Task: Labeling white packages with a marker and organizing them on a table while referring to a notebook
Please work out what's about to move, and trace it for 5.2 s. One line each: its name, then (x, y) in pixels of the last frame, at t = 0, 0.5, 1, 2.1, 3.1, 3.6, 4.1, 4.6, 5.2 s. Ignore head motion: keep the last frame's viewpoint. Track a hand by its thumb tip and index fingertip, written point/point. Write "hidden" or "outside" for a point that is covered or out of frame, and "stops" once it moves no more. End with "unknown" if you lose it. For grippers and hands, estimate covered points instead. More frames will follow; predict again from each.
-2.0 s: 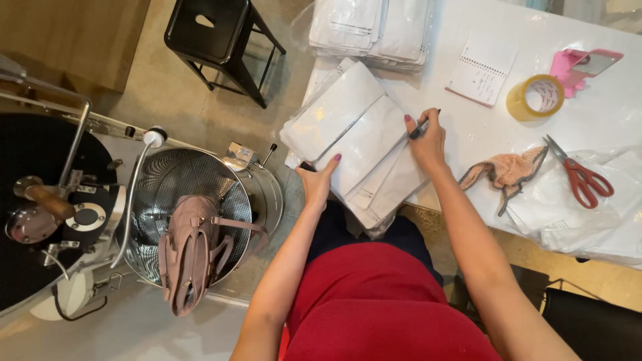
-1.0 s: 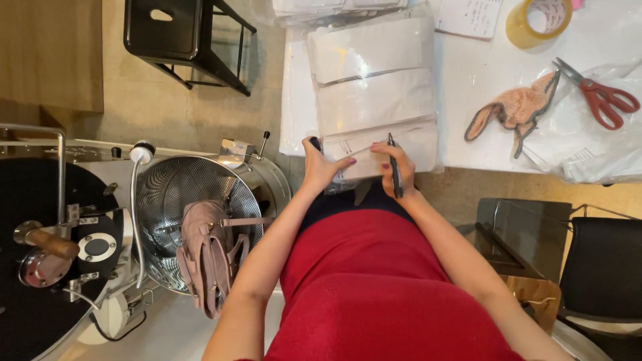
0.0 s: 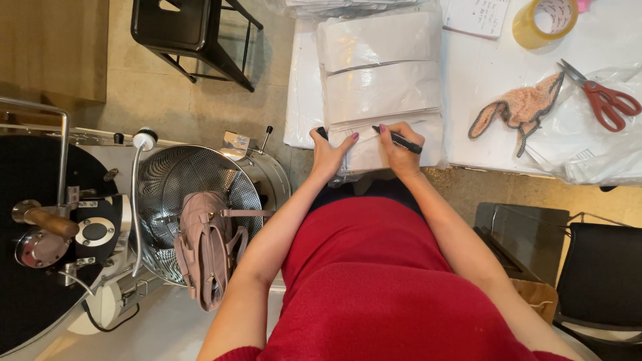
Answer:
black marker: (399, 140) (402, 140) (407, 138) (415, 141) (413, 155) (414, 156) (414, 156) (416, 155) (407, 156)
left hand: (358, 133)/(324, 129) (358, 135)/(324, 130) (357, 135)/(324, 130) (358, 135)/(325, 129) (364, 150)/(325, 130) (364, 151)/(324, 131) unknown
right hand: (382, 124)/(385, 133) (386, 124)/(390, 135) (391, 122)/(395, 134) (404, 122)/(405, 136) (398, 136)/(401, 150) (400, 137)/(401, 150) (400, 138)/(401, 151) (403, 137)/(404, 149) (391, 140)/(395, 150)

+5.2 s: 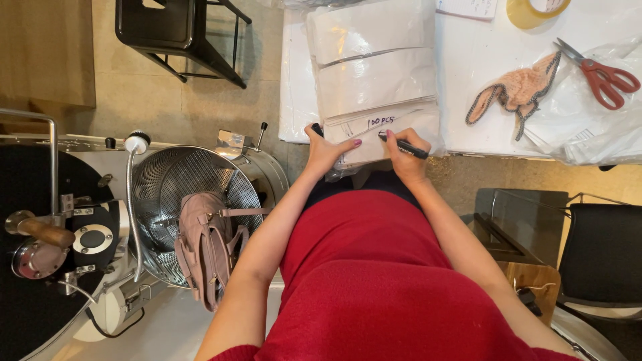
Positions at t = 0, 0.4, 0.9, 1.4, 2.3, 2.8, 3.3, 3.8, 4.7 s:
black marker: (405, 145) (408, 147) (413, 143) (416, 145) (427, 143) (432, 145) (417, 155) (415, 156) (423, 157)
right hand: (388, 131)/(393, 141) (394, 130)/(398, 141) (400, 126)/(405, 137) (404, 127)/(409, 140) (419, 125)/(420, 138) (426, 125)/(425, 140) (401, 138)/(406, 148) (403, 138)/(407, 150) (413, 137)/(416, 152)

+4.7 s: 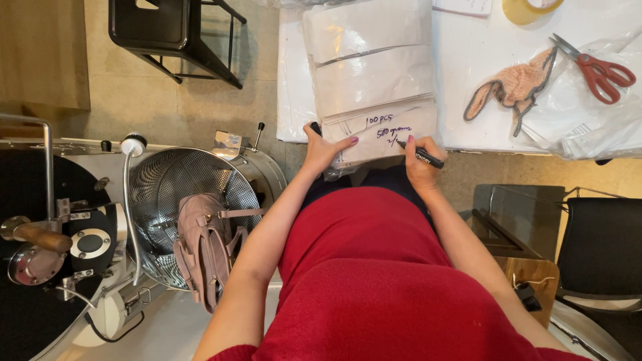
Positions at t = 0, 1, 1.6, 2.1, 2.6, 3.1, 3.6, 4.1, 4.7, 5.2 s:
black marker: (421, 154) (427, 153) (436, 152) (441, 153) (440, 152) (438, 151) (440, 152) (467, 134) (388, 111) (383, 121)
black marker cap: (315, 127) (315, 127) (315, 128) (316, 127) (315, 127) (315, 128) (316, 127) (304, 128) (339, 134) (342, 138)
left hand: (357, 138)/(319, 125) (357, 139)/(319, 125) (357, 140)/(318, 125) (358, 140)/(318, 125) (358, 140)/(318, 124) (356, 140)/(318, 124) (358, 140)/(319, 125) (338, 139)/(306, 125) (345, 137)/(344, 127) (352, 140)/(354, 133)
right hand: (411, 135)/(414, 150) (418, 134)/(418, 146) (427, 131)/(425, 145) (432, 131)/(427, 144) (432, 130)/(429, 143) (429, 130)/(426, 144) (432, 131)/(427, 146) (480, 119)/(458, 127) (379, 92)/(381, 110) (370, 103)/(374, 120)

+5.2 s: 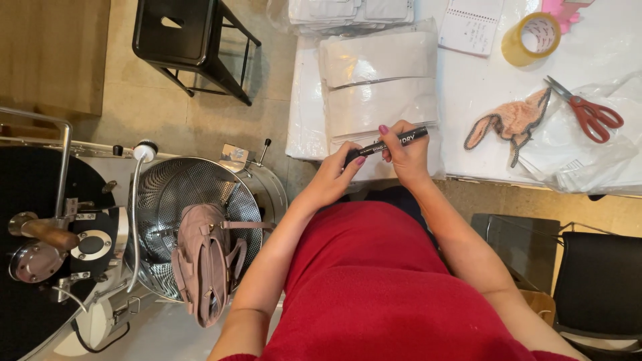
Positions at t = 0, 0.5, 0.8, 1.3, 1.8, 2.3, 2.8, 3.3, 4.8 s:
black marker: (391, 142) (386, 158) (374, 170) (367, 224) (380, 239) (373, 212) (488, 102) (460, 112) (534, 43)
black marker cap: (352, 155) (347, 161) (338, 166) hidden hidden hidden hidden hidden hidden
peach cloth with grey trim: (516, 119) (516, 119) (516, 119) (516, 119) (516, 119) (516, 119) (516, 119) (494, 93) (481, 110)
left hand: (361, 158)/(363, 152) (366, 164)/(362, 158) (354, 173)/(353, 163) (360, 200)/(349, 220) (363, 220)/(351, 231) (369, 185)/(356, 199) (334, 139)/(328, 125) (330, 145)/(330, 139) (312, 152)/(315, 152)
right hand: (380, 125)/(383, 141) (374, 147)/(380, 157) (379, 177)/(374, 162) (376, 236)/(368, 224) (372, 245)/(368, 229) (375, 218)/(375, 209) (488, 107)/(489, 105) (457, 115)/(462, 116) (493, 88)/(506, 69)

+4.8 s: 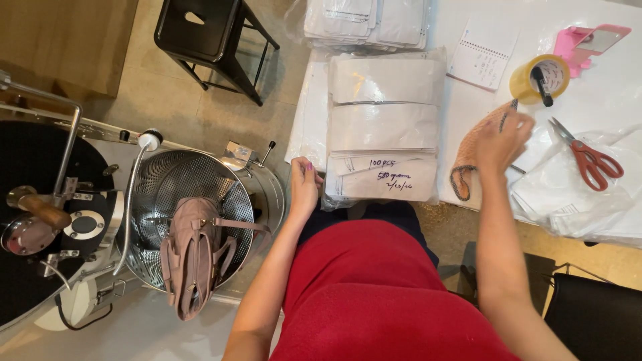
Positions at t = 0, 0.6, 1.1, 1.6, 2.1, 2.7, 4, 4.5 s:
plastic-wrapped pack of white pouches: (384, 128) (382, 128) (382, 125) (379, 125) (385, 130) (396, 128) (386, 167) (383, 167)
small spiral notebook: (483, 52) (483, 52) (483, 52) (483, 52) (483, 52) (489, 39) (405, 105) (397, 105)
left hand: (308, 166)/(311, 166) (324, 154)/(323, 153) (322, 152)/(322, 151) (351, 125)/(327, 131) (359, 142)/(342, 133) (365, 145)/(348, 134) (353, 154)/(344, 143) (352, 154)/(344, 143)
right hand: (492, 125)/(506, 109) (443, 141)/(435, 146) (453, 134)/(441, 141) (430, 126)/(431, 139) (466, 98)/(471, 106) (471, 48)/(517, 31) (396, 62)/(413, 76) (387, 65)/(405, 78)

